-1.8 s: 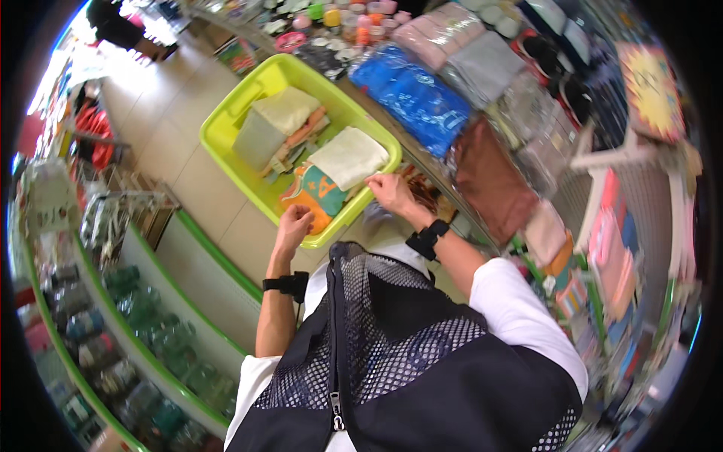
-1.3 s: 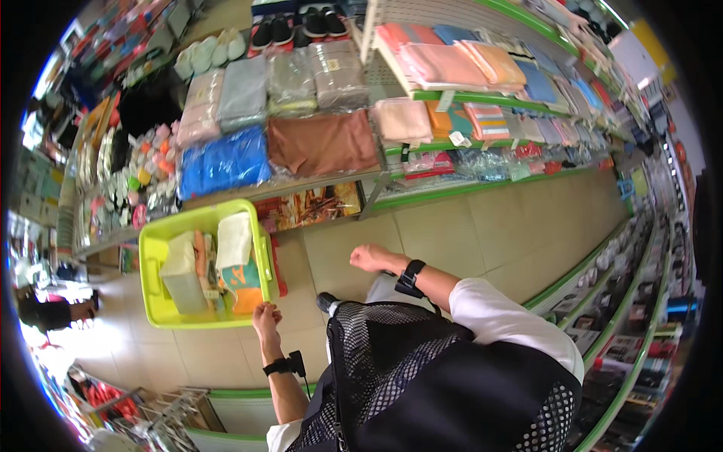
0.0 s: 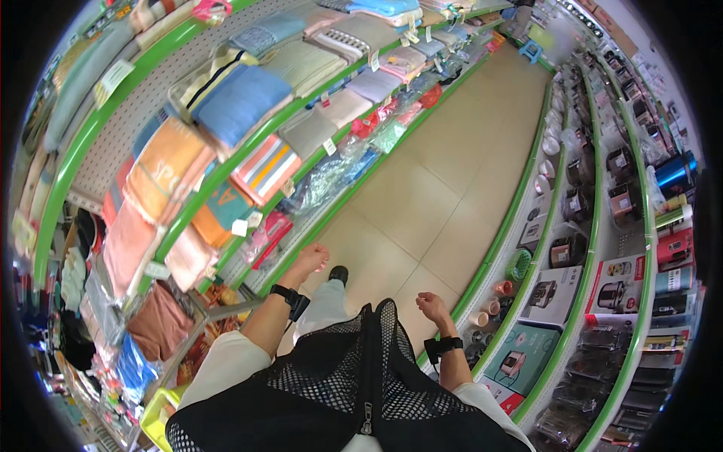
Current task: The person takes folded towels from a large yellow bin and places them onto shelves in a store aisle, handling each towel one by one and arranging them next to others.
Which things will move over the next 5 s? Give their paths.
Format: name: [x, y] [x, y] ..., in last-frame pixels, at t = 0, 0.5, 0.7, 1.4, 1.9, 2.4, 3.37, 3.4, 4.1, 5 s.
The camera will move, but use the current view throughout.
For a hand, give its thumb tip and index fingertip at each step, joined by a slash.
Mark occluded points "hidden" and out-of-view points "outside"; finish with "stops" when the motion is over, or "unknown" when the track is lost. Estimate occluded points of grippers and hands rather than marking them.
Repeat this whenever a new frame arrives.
pale pinkish-cream towel: [345, 106] [345, 106] [345, 106] [345, 106] [345, 106] [364, 90] [426, 76] [426, 80] [380, 67] [388, 50]
left hand: [328, 256]/[328, 254] [338, 193]/[337, 192] [345, 175]/[345, 175] [355, 110]/[356, 116] [340, 117]/[338, 121] [349, 106]/[342, 112] [410, 103]/[404, 103] [412, 105]/[405, 106] [355, 101]/[345, 103] [377, 90]/[366, 88]
right hand: [417, 297]/[419, 295] [410, 261]/[415, 259] [420, 249]/[422, 249] [460, 144]/[454, 148] [448, 113]/[443, 118] [438, 99]/[434, 104] [416, 87]/[407, 97] [415, 92]/[406, 101] [368, 83]/[364, 79] [412, 103]/[406, 103]

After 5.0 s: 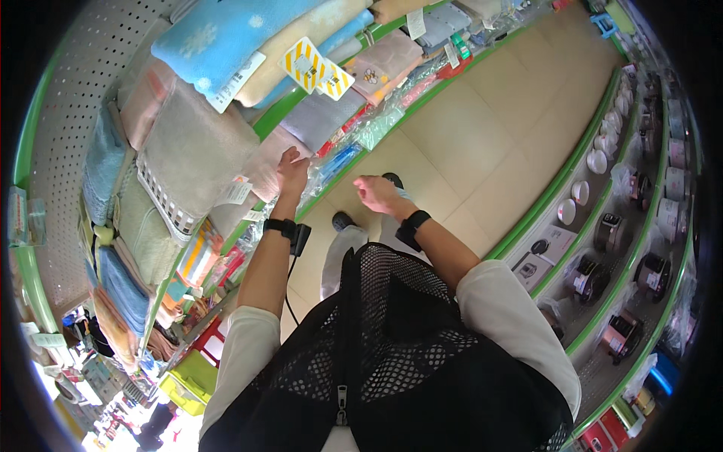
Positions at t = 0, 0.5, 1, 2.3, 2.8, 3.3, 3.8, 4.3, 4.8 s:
lavender towel: [320, 116] [320, 116] [311, 121] [410, 348] [362, 382] [337, 398] [295, 410] [269, 410] [228, 417]
left hand: [303, 163]/[291, 152] [303, 118]/[304, 123] [287, 119]/[287, 113] [417, 372]/[411, 364] [378, 394]/[375, 388] [352, 410]/[349, 406] [307, 422]/[305, 418] [276, 423]/[275, 417] [232, 431]/[231, 425]
right hand: [357, 190]/[351, 182] [426, 143]/[423, 139] [411, 147]/[406, 148] [411, 336]/[410, 335] [355, 380]/[356, 375] [329, 398]/[330, 392] [289, 413]/[290, 408] [262, 412]/[264, 409] [220, 416]/[223, 414]

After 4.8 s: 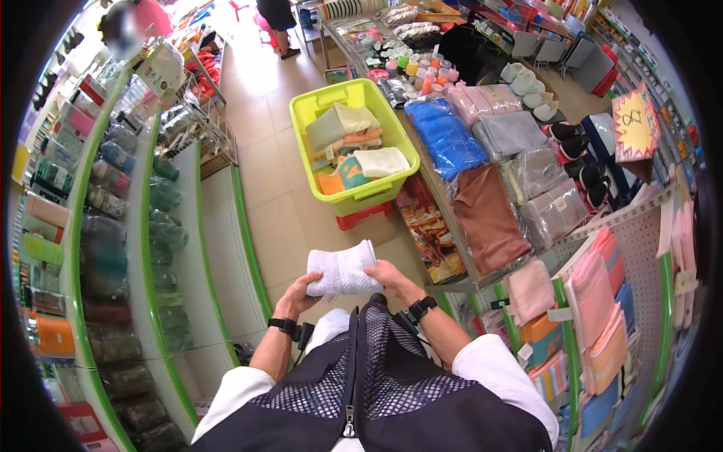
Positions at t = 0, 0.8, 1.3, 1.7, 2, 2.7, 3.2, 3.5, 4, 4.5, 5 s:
lavender towel: [343, 270] [378, 158] [338, 147] [335, 126] [343, 152] [338, 150] [358, 148] [358, 148] hidden hidden hidden
left hand: [320, 274]/[329, 273] [355, 151]/[363, 148] [323, 136]/[329, 139] [320, 128]/[322, 128] [329, 150]/[324, 151] [333, 158]/[331, 159] [361, 155]/[358, 153] [426, 178]/[423, 175] [456, 395]/[458, 396] [472, 425]/[471, 425] outside
right hand: [363, 270]/[358, 269] [397, 159]/[394, 161] [358, 142]/[354, 150] [352, 121]/[352, 125] [358, 139]/[360, 139] [356, 145]/[364, 141] [415, 159]/[418, 161] [450, 245]/[455, 247] [376, 445]/[373, 442] [388, 442]/[388, 438] outside/[410, 451]

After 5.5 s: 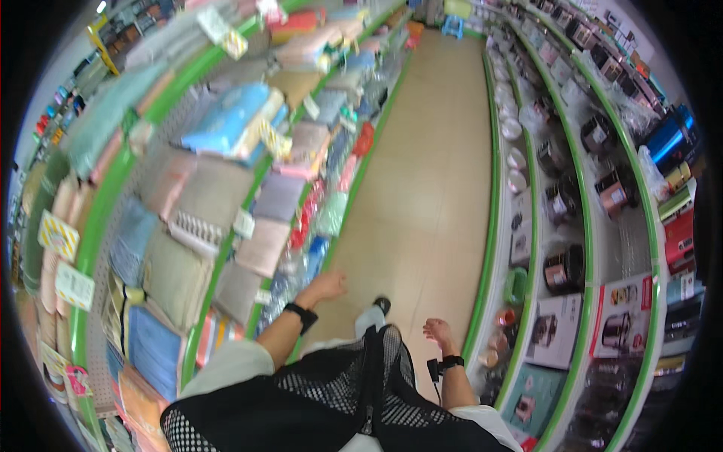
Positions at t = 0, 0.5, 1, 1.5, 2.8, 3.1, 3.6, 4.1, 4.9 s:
pink towel with yellow pattern: [304, 149] [304, 149] [304, 149] [299, 144] [298, 151] [307, 142] [329, 160] [414, 218] [446, 346]
left hand: [343, 291]/[343, 282] [329, 200]/[325, 197] [301, 143]/[286, 142] [301, 137]/[289, 136] [289, 141]/[283, 142] [309, 137]/[315, 148] [327, 150]/[325, 149] [428, 226]/[421, 224] [483, 355]/[469, 357]
right hand: [429, 318]/[426, 319] [401, 224]/[398, 226] [390, 164]/[392, 169] [334, 115]/[333, 111] [319, 116]/[328, 120] [312, 103]/[313, 108] [356, 119]/[346, 124] [431, 185]/[429, 193] [447, 334]/[447, 338]

